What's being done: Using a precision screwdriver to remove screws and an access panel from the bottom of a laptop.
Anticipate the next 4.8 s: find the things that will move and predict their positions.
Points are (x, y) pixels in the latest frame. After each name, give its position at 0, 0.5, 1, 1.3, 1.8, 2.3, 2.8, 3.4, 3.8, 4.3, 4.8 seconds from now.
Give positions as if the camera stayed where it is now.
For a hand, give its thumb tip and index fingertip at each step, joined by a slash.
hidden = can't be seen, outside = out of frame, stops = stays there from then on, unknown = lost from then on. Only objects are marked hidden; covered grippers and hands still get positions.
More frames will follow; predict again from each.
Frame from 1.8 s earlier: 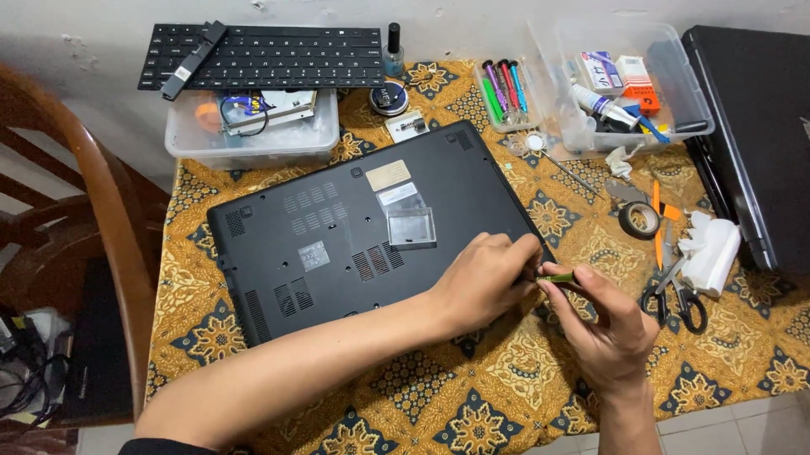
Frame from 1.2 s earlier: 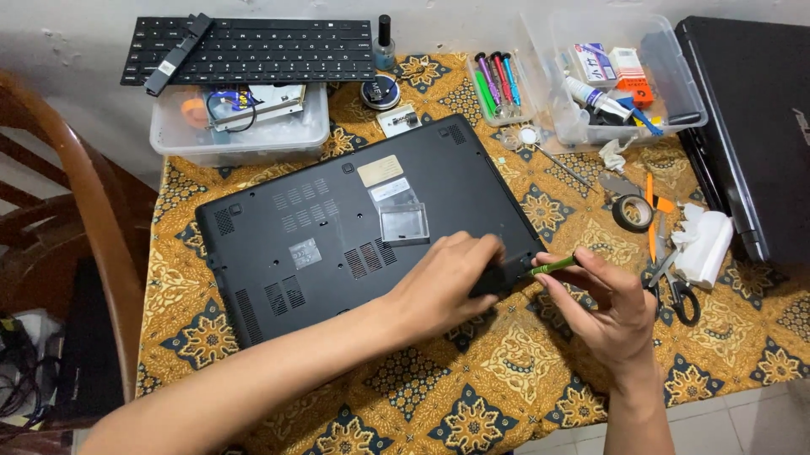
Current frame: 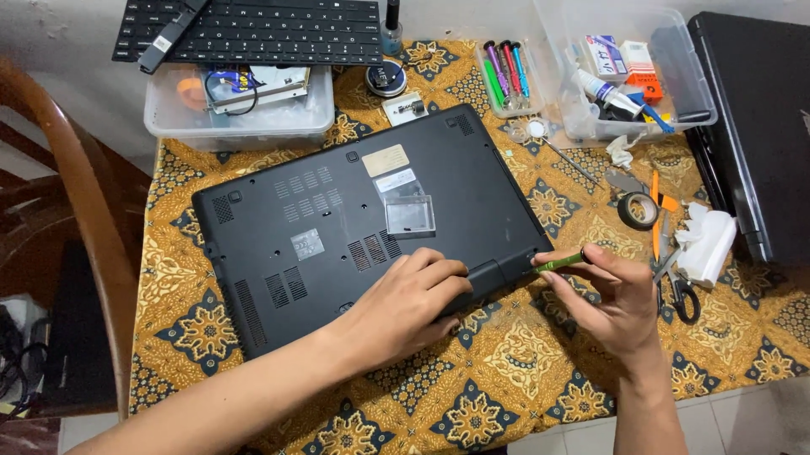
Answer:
left hand: (453, 319)/(463, 291) (451, 324)/(465, 288) (452, 325)/(463, 287) (450, 322)/(463, 287) (450, 322)/(461, 287) (472, 341)/(479, 323) (464, 336)/(469, 319) (458, 334)/(471, 320) (457, 333)/(471, 319) (453, 333)/(464, 322) (451, 333)/(465, 321)
right hand: (546, 284)/(586, 242) (537, 280)/(589, 257) (539, 288)/(592, 261) (537, 281)/(591, 263) (547, 288)/(585, 261) (538, 275)/(597, 273) (541, 283)/(594, 262) (544, 288)/(578, 248) (541, 287)/(585, 256) (542, 280)/(600, 265) (536, 273)/(586, 265)

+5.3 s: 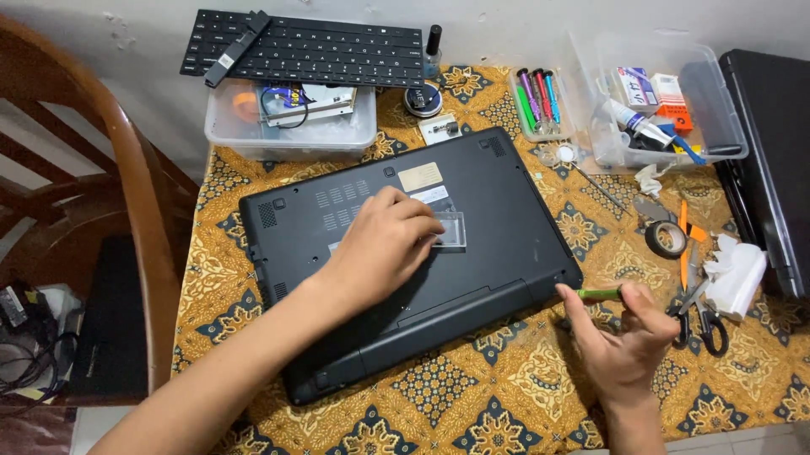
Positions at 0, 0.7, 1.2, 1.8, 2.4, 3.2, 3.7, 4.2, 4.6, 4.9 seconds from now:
green precision screwdriver: (599, 293) (597, 291) (590, 296) (589, 291) (587, 290) (553, 270) (484, 307) (463, 331) (377, 411) (325, 407)
left hand: (435, 239)/(440, 231) (433, 246)/(449, 249) (433, 242)/(432, 242) (403, 271)/(409, 267) (399, 284)/(406, 269) (415, 335)/(423, 301) (400, 348)/(407, 306) (390, 359)/(397, 315) (349, 407)/(347, 384) (324, 399)/(315, 373)
right hand: (563, 293)/(623, 299) (582, 305)/(631, 289) (571, 311)/(614, 292) (563, 300)/(612, 292) (559, 304)/(611, 286) (521, 303)/(621, 225) (458, 341)/(549, 274) (444, 359)/(525, 313) (400, 422)/(365, 400) (341, 415)/(324, 405)

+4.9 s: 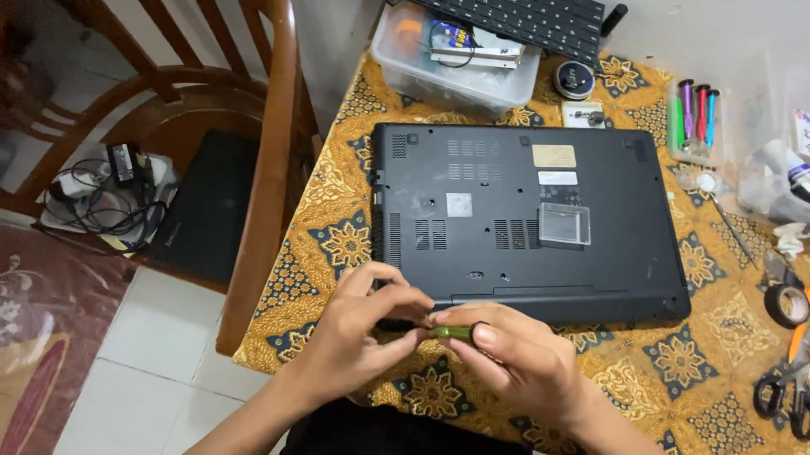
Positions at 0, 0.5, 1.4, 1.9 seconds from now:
green precision screwdriver: (454, 332) (454, 287) (507, 300) (679, 81)
left hand: (421, 331)/(426, 304) (423, 317)/(433, 277) (453, 306)/(465, 279) (484, 211)/(509, 201)
right hand: (451, 348)/(478, 327) (449, 317)/(478, 265) (491, 318)/(535, 275) (668, 120)/(638, 114)

